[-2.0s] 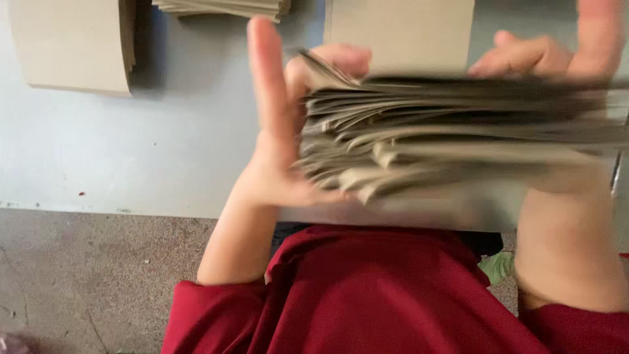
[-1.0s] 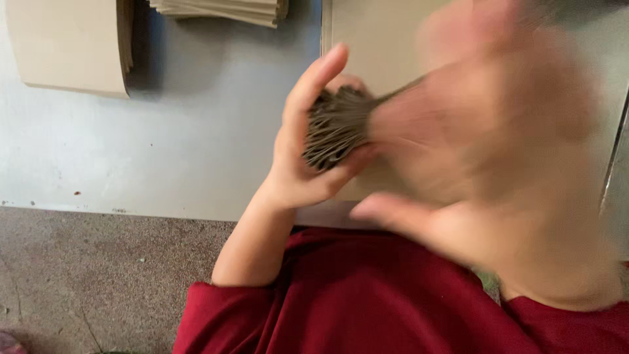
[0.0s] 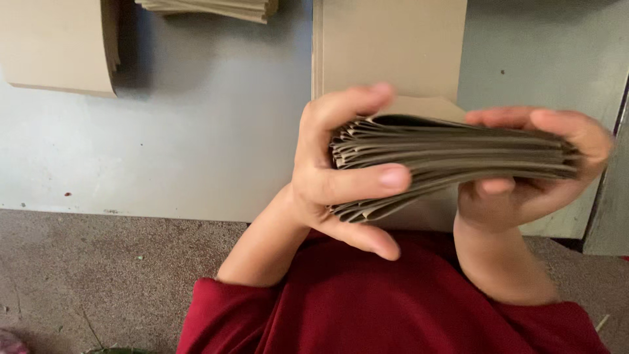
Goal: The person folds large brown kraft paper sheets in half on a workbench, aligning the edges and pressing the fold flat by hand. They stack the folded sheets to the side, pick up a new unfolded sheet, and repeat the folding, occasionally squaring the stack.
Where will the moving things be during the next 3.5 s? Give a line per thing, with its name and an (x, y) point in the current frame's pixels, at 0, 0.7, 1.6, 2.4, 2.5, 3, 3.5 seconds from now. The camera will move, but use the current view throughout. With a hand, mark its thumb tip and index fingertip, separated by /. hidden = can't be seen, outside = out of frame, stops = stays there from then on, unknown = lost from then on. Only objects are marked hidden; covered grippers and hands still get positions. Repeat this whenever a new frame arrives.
bundle of folded kraft sheets: (447, 155) (430, 129) (518, 119) (218, 123) (218, 122) (199, 123) (230, 164)
pile of folded kraft sheets: (208, 10) (208, 10) (208, 10) (208, 10) (208, 10) (173, 57) hidden
left hand: (387, 251)/(386, 177) (398, 208)/(278, 62) (458, 178)/(464, 143) (208, 143)/(192, 127) (206, 144)/(190, 128) (166, 136)/(183, 105) (201, 166)/(193, 148)
right hand: (492, 189)/(531, 112) (506, 163)/(540, 33) (488, 168)/(521, 172) unknown

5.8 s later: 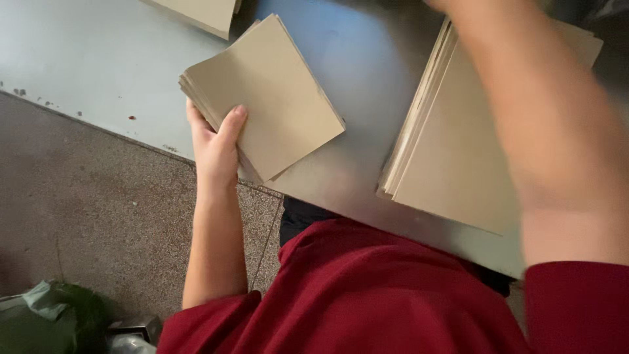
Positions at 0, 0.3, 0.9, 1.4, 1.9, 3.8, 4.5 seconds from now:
bundle of folded kraft sheets: (263, 98) (272, 96) (288, 93) (306, 94) (316, 65) (278, 235) (289, 243)
left hand: (237, 111)/(197, 85) (238, 103)/(172, 81) (285, 177)/(169, 104) (309, 145)/(212, 80) (318, 145)/(255, 83) (313, 221)/(333, 161) (278, 233)/(306, 164)

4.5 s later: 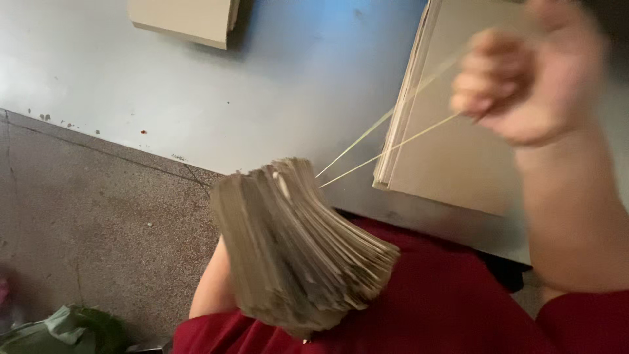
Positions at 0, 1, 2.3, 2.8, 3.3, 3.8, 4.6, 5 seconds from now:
bundle of folded kraft sheets: (295, 246) (278, 179) hidden hidden hidden hidden hidden hidden
rubber band: (393, 133) (328, 225) hidden hidden hidden hidden hidden hidden
kraft paper sheet: hidden hidden hidden (450, 106) (442, 109) (432, 133) (447, 81) (447, 78)
left hand: (283, 236)/(307, 168) (238, 200)/(254, 127) outside (395, 215)/(399, 190) (390, 194)/(388, 189) (374, 148)/(374, 136) (397, 73)/(395, 69) (411, 94)/(398, 65)
right hand: (523, 9)/(486, 72) (421, 263)/(405, 230) (456, 215)/(484, 196) (428, 227)/(431, 196) (429, 206)/(427, 193) (461, 193)/(472, 188) (495, 101)/(504, 109) (464, 111)/(474, 102)

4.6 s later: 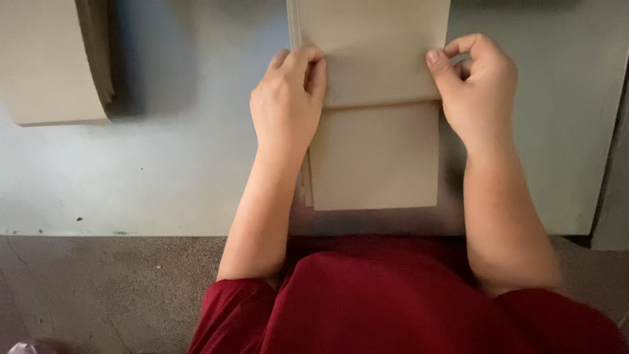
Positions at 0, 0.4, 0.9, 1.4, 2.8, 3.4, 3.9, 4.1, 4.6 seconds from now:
kraft paper sheet: (375, 51) (369, 53) (372, 50) (227, 106) (211, 121) stops
left hand: (319, 63)/(315, 59) (341, 79)/(317, 54) (347, 124)/(354, 86) (224, 161)/(230, 158) (353, 207)/(346, 171) (351, 199)/(345, 169) (334, 199)/(339, 192) (331, 202)/(332, 192) (339, 190)/(326, 181)
right hand: (433, 55)/(445, 60) (397, 82)/(402, 72) (449, 140)/(471, 105) (397, 215)/(391, 187) (401, 186)/(397, 172) (404, 187)/(398, 172) stops

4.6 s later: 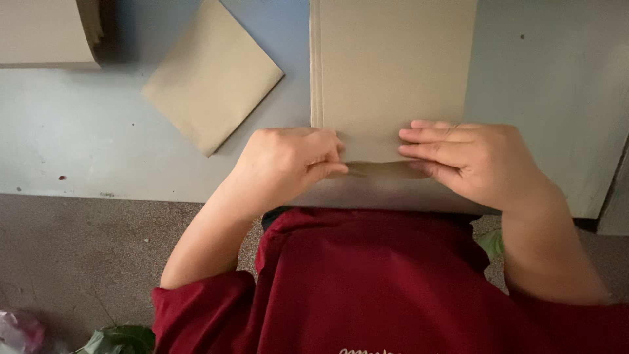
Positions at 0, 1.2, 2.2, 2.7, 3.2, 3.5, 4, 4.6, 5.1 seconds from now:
stack of unfolded kraft sheets: (391, 77) (391, 77) (391, 77) (391, 77) (391, 77) (391, 77) (393, 73) (375, 159) (375, 159)
kraft paper sheet: (394, 74) (394, 24) (371, 68) (369, 65) (375, 62) (369, 62) (196, 65) stops
left hand: (342, 165)/(329, 155) (343, 35)/outside (325, 106)/(322, 97) (324, 103)/(313, 82) (328, 103)/(311, 58) (316, 103)/(306, 62) (308, 99)/(281, 51) (356, 180)/(345, 142) (345, 210)/(344, 200)
right hand: (413, 164)/(403, 148) (453, 45)/(463, 66) (427, 71)/(443, 85) (427, 67)/(447, 89) (330, 184)/(338, 115) (440, 163)/(467, 91) (490, 32)/outside (419, 134)/(446, 89) (395, 214)/(395, 202)

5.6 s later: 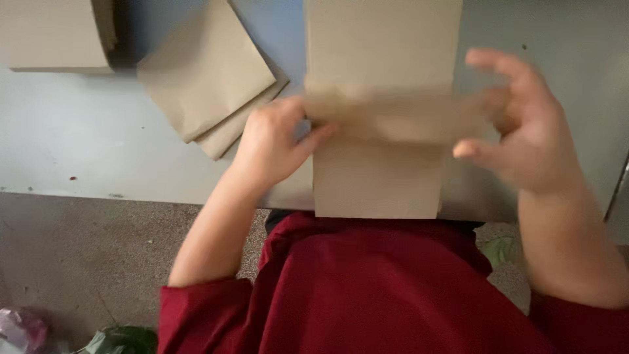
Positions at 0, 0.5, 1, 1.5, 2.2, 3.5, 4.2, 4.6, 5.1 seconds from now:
kraft paper sheet: (381, 98) (380, 61) (380, 58) (384, 59) (222, 69) (219, 79) stops
kraft paper sheet: hidden hidden hidden hidden (386, 108) (382, 104) (382, 102) (387, 90) (377, 59)
left hand: (335, 127)/(321, 105) (339, 80)/(326, 53) (356, 95)/(324, 56) (345, 135)/(352, 85) (257, 147)/(249, 128) (337, 213)/(338, 205) (315, 162)/(336, 139) (312, 98)/(307, 56) (322, 97)/(311, 48)
right hand: (438, 136)/(468, 68) (431, 71)/(477, 20) (391, 101)/(401, 62) (419, 183)/(444, 127) (397, 227)/(389, 192) (415, 209)/(402, 197) (412, 200)/(404, 177) (443, 84)/(464, 35) (438, 66)/outside

